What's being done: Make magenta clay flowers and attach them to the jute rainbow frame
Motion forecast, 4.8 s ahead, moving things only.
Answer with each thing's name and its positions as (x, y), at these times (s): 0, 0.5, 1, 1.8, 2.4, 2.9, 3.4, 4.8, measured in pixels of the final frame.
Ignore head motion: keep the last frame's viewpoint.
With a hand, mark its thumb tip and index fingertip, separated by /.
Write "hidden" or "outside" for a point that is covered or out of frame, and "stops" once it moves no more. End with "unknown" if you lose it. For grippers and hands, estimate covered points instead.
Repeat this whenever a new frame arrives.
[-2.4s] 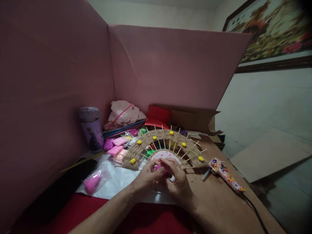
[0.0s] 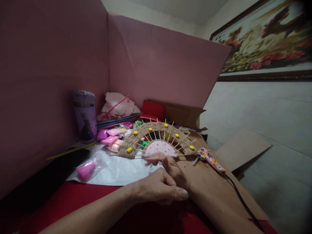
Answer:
magenta clay lump: hidden hidden hidden hidden hidden hidden (155, 161) (158, 153)
left hand: (188, 191)/(168, 200) (174, 162)/(166, 176) (166, 163)/(169, 153) (169, 172)/(176, 168) (172, 174)/(174, 179) (172, 168)/(177, 163) (159, 147)/(163, 148) (162, 149)/(161, 153)
right hand: (167, 158)/(151, 164) (184, 142)/(180, 153) (213, 133)/(200, 141) (155, 141)/(149, 136) (147, 151)/(150, 155) (190, 181)/(201, 190) unknown

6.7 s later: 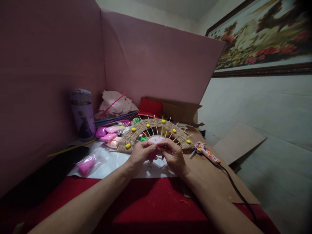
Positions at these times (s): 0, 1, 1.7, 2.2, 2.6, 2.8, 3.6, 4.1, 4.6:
magenta clay lump: (153, 154) (154, 151) (155, 151) (153, 153) (151, 154) (151, 154) (151, 154) (145, 152) (150, 157)
left hand: (159, 144)/(158, 149) (157, 145)/(156, 147) (159, 144)/(155, 153) (158, 147)/(155, 154) (158, 143)/(155, 154) (158, 145)/(154, 153) (156, 146)/(152, 153) (155, 143)/(152, 141) (159, 142)/(158, 152)
right hand: (158, 148)/(157, 147) (157, 149)/(157, 148) (157, 148)/(157, 147) (157, 149)/(155, 149) (158, 148)/(157, 147) (157, 149)/(156, 147) (158, 148)/(157, 148) (165, 139)/(163, 138) (159, 147)/(162, 147)

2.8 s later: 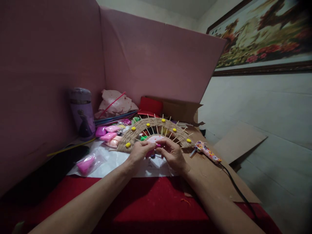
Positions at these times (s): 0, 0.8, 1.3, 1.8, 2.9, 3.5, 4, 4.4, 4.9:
left hand: (158, 144)/(154, 152) (156, 145)/(152, 152) (155, 142)/(152, 140) (159, 141)/(158, 151) (160, 143)/(158, 149) (154, 138)/(156, 141) (154, 137)/(155, 143) stops
right hand: (157, 148)/(156, 146) (158, 147)/(157, 147) (165, 138)/(163, 138) (159, 146)/(162, 146) (159, 146)/(159, 143) (160, 144)/(160, 143) (156, 148)/(157, 149) (154, 149)/(155, 151) (158, 146)/(158, 147)

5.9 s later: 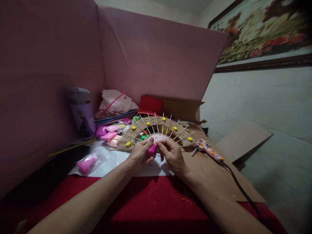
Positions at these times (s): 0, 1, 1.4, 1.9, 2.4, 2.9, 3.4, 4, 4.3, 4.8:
magenta clay lump: (152, 150) (153, 150) (151, 149) (150, 147) (151, 153) (151, 152) (148, 151) (149, 153) stops
left hand: (155, 136)/(157, 146) (157, 138)/(155, 144) (156, 138)/(152, 143) (154, 136)/(152, 142) (159, 143)/(156, 149) (158, 144)/(153, 150) (156, 140)/(153, 148) (158, 142)/(153, 150) (156, 142)/(153, 144) (155, 139)/(154, 147)
right hand: (158, 144)/(156, 147) (159, 144)/(158, 147) (158, 144)/(156, 143) (162, 140)/(161, 143) (160, 141)/(159, 143) (161, 141)/(158, 141) (161, 141)/(160, 141) (160, 142)/(160, 145) (163, 140)/(162, 139) (160, 142)/(160, 143)

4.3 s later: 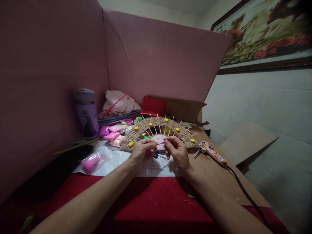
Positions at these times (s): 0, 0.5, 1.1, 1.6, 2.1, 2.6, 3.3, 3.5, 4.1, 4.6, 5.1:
left hand: (159, 143)/(156, 144) (158, 140)/(156, 147) (156, 138)/(151, 147) (162, 144)/(160, 147) (162, 142)/(157, 149) (161, 142)/(157, 152) stops
right hand: (165, 140)/(165, 140) (162, 143)/(162, 144) (165, 141)/(165, 141) (164, 142)/(164, 143) (161, 145)/(161, 146) (159, 149)/(161, 147) (161, 146)/(161, 146) stops

